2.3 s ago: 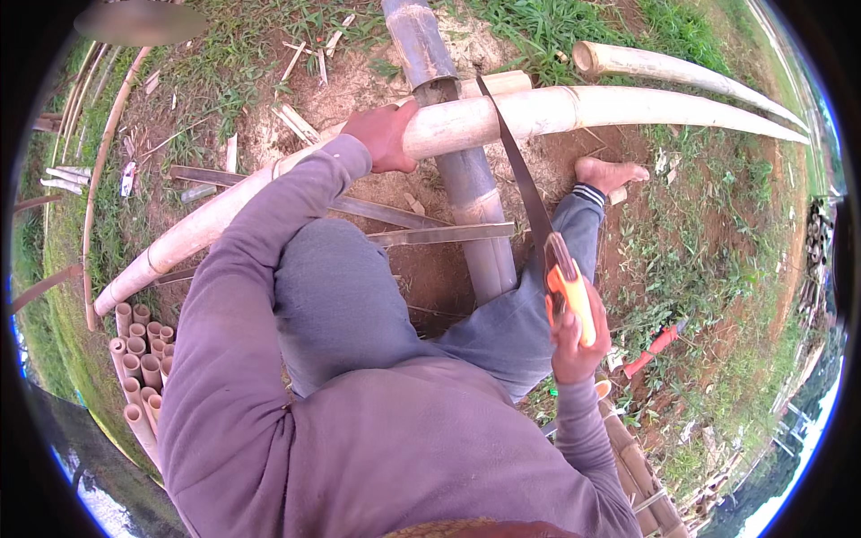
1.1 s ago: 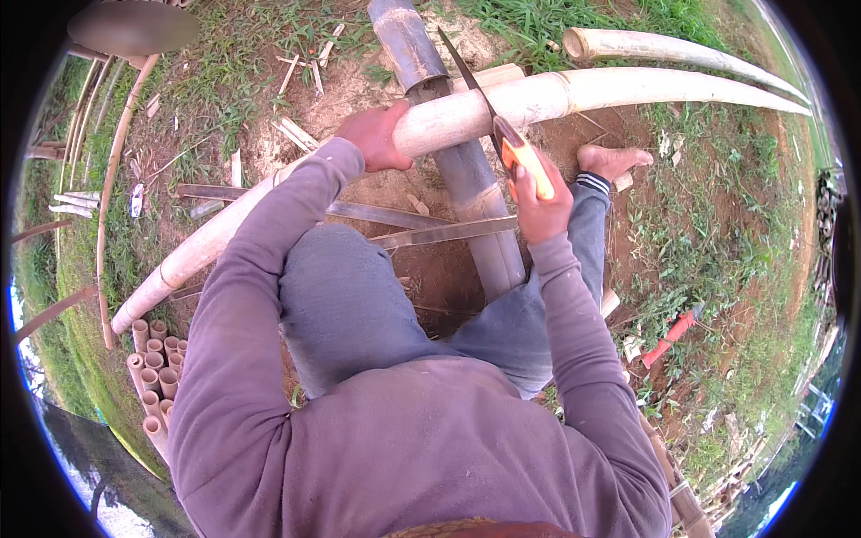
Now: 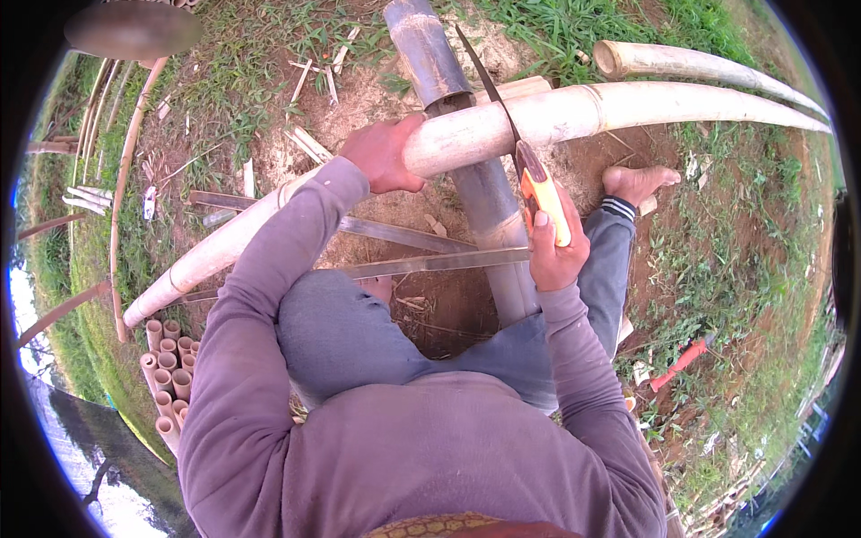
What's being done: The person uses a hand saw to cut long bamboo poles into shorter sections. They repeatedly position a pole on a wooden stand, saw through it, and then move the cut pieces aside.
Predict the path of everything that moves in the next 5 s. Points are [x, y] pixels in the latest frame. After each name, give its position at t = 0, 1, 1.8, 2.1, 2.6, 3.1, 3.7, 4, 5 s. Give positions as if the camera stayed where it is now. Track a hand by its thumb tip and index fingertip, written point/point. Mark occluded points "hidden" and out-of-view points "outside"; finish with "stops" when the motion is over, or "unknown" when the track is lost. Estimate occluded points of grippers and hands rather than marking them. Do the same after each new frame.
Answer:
hand saw with orange handle: [522, 153] [541, 202] [532, 183] [554, 279] [556, 296] [553, 282] [540, 236] [548, 216] [551, 215]
shorter pale bamboo section: [256, 222] [271, 219] [270, 228] [271, 225] [271, 226] [268, 227] [247, 251] [340, 221] [285, 236]
long pale bamboo pole: [659, 101] [668, 111] [678, 128] [675, 121] [674, 128] [684, 136] [686, 145] [683, 141] [674, 149]
left hand: [418, 189]/[421, 127] [444, 182]/[435, 125] [445, 196]/[440, 144] [444, 194]/[436, 142] [444, 197]/[439, 139] [445, 196]/[440, 136] [438, 211]/[442, 154] [420, 215]/[420, 153] [432, 222]/[417, 161]
right hand: [539, 218]/[552, 187] [561, 264]/[582, 230] [553, 240]/[570, 211] [569, 346]/[592, 314] [567, 361]/[587, 332] [561, 340]/[583, 314] [553, 290]/[566, 265] [566, 277]/[584, 246] [583, 268]/[591, 237]

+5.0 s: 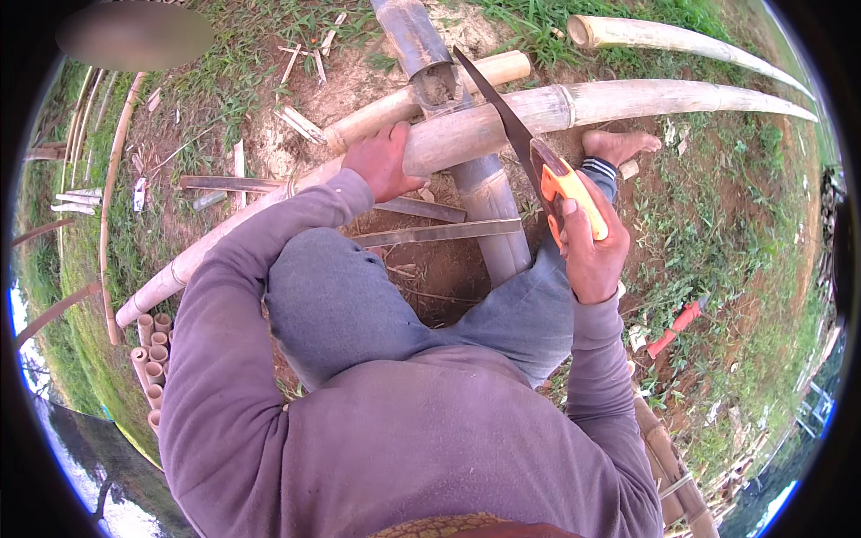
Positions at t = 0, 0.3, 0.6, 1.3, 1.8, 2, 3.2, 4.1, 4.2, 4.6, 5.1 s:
hand saw with orange handle: [533, 152] [539, 181] [535, 166] [629, 262] [620, 248] stops
shorter pale bamboo section: [276, 204] [269, 215] [280, 209] [341, 204] [341, 204] [341, 204] [300, 226] [217, 242] [204, 247] [160, 371] [203, 457]
small bamboo splinter: hidden hidden hidden hidden [463, 117] [424, 86] hidden hidden hidden hidden hidden
left hand: [420, 182]/[403, 125] [414, 195]/[410, 138] [421, 188]/[414, 129] [439, 130]/[438, 129] [448, 121]/[443, 124] [414, 98]/[411, 107] [314, 251]/[295, 202] [178, 258]/[195, 228] [166, 269]/[181, 236] [153, 408]/[146, 373] [203, 467]/[201, 447]
right hand: [569, 204]/[574, 178] [567, 238]/[575, 212] [571, 221]/[576, 198] [617, 296]/[631, 295] [579, 228]/[598, 212] [557, 230]/[573, 214] [517, 163]/[517, 172] [618, 78]/[609, 79] [613, 60]/[600, 62] outside [163, 114]/[174, 106]

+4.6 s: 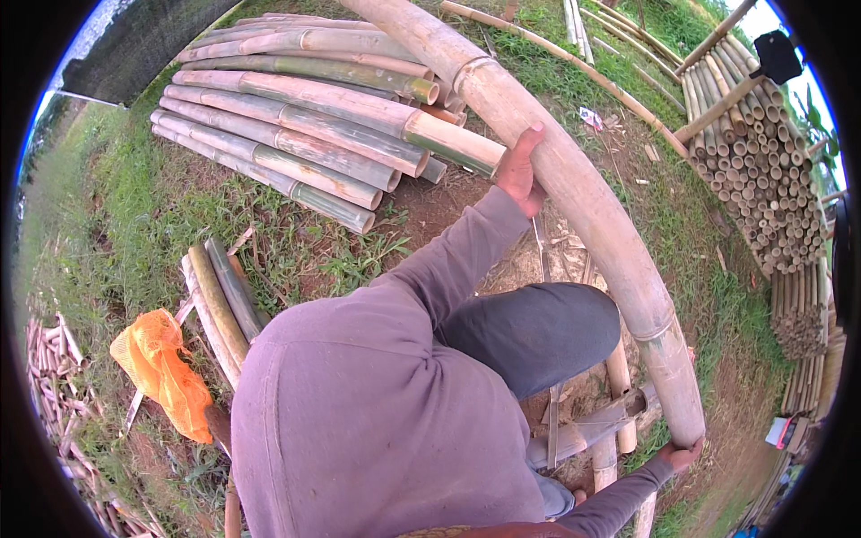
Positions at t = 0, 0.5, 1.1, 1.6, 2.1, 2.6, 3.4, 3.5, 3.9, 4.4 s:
shorter pale bamboo section: [552, 155] [386, 104] [356, 95] [294, 104] [306, 109] stops
long pale bamboo pole: [605, 464] [605, 464] [605, 464] [605, 464] [605, 464] [605, 464] [650, 533] [648, 533] [684, 525] [710, 534]
left hand: [536, 125]/[548, 128] [355, 81]/[367, 87] [425, 143]/[455, 102] [331, 122]/[344, 97] [497, 235]/[509, 219] [455, 223]/[457, 206] [567, 295]/[587, 293] [561, 293]/[573, 285] [578, 296]/[585, 287] [612, 476]/[624, 464]
right hand: [705, 440]/[703, 429] [708, 291]/[700, 279] [616, 238]/[625, 222] [619, 397]/[622, 396] [551, 406]/[558, 402] [518, 425]/[524, 425] [596, 448]/[574, 461] [601, 443]/[574, 461] [622, 462]/[613, 464] [604, 447]/[607, 431]

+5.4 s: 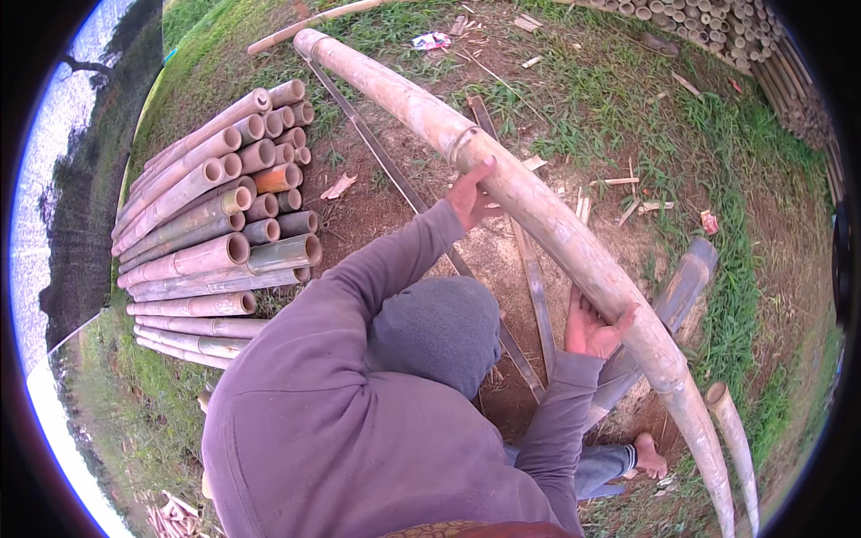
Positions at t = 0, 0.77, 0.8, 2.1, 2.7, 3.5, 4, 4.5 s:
hand saw with orange handle: [601, 491] [601, 491] [601, 491] [601, 491] [601, 491] [601, 491] [568, 505] outside
long pale bamboo pole: [572, 249] [557, 233] [552, 223] [699, 430] stops
long thin bamboo measuring strip: [455, 258] [457, 254] [453, 244] [512, 218] [596, 266] [615, 263] [627, 271] [618, 267]
left hand: [493, 159]/[495, 163] [441, 117]/[418, 122] [440, 117]/[415, 118] [462, 147]/[461, 143] [551, 229]/[570, 216] [542, 210]/[561, 201] stops
right hand: [635, 306]/[618, 282] [520, 377]/[539, 366] [521, 373]/[539, 364] [634, 377]/[650, 364] [645, 336]/[662, 327] [532, 476]/[540, 475] [507, 467]/[513, 464] [570, 533]/[576, 537]

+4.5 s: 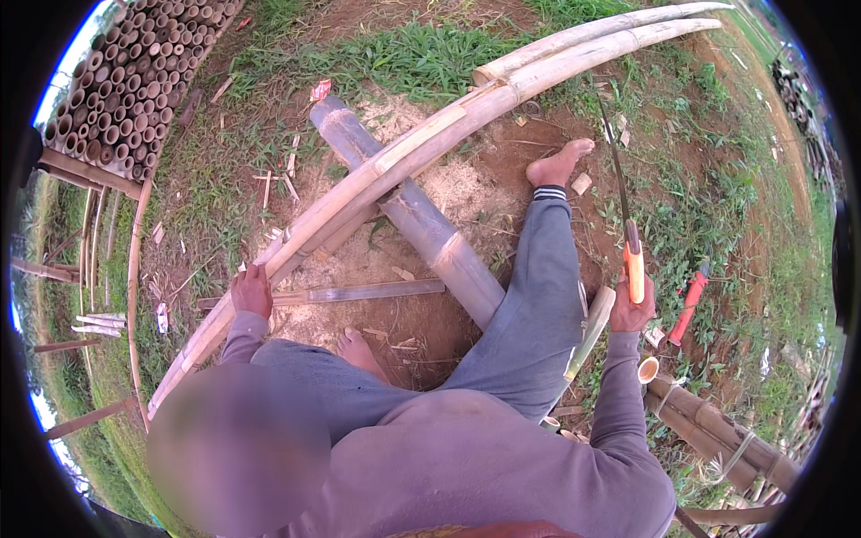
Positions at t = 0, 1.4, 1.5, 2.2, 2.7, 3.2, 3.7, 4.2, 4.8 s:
hand saw with orange handle: [628, 222] [497, 130] [513, 156] [530, 173] [506, 181] [418, 195] [428, 197] [418, 205] [419, 233]
long pale bamboo pole: [417, 155] [417, 155] [417, 155] [417, 155] [325, 191] [296, 225] [310, 211] [323, 207] [313, 213]
long thin bamboo measuring strip: [334, 204] [331, 209] [325, 212] [388, 342] stops
left hand: [263, 280]/[261, 265] [267, 281]/[263, 262] [266, 285]/[261, 265] [305, 314]/[290, 286] [335, 251]/[322, 216] [282, 301]/[274, 267] [301, 271]/[291, 225] [325, 247]/[306, 217] [325, 250]/[307, 214]
right hand: [624, 275]/[634, 268] [534, 167]/[533, 162] [553, 194]/[551, 185] [574, 217]/[576, 218] [569, 236]/[570, 236] [487, 230]/[489, 230] [491, 237]/[498, 229] [476, 242]/[487, 215] [495, 270]/[502, 242]

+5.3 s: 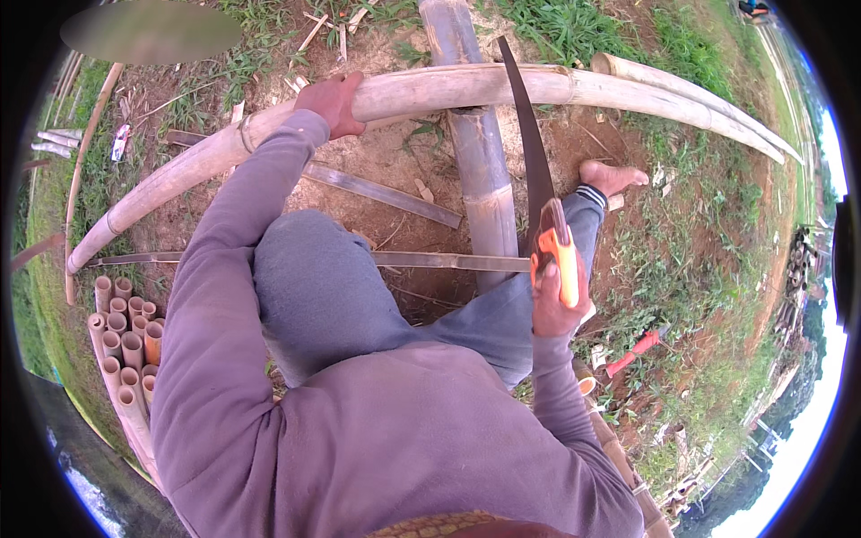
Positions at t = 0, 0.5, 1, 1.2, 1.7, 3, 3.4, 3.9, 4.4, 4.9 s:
hand saw with orange handle: [542, 199] [539, 186] [537, 167] [539, 193] [548, 221] [536, 125] [529, 81] [531, 82] [530, 89] [534, 96]
left hand: [360, 125]/[357, 82] [358, 126]/[354, 85] [356, 128]/[353, 85] [363, 124]/[360, 80] [361, 123]/[360, 78] [365, 123]/[370, 75] [371, 122]/[377, 76] stops
right hand: [549, 256]/[563, 235] [543, 253]/[559, 234] [546, 221]/[556, 201] [544, 254]/[557, 233] [553, 272]/[563, 252] [548, 183]/[552, 184] [544, 120]/[547, 126] [541, 139]/[545, 144] [539, 138]/[542, 144] [542, 151]/[549, 151]

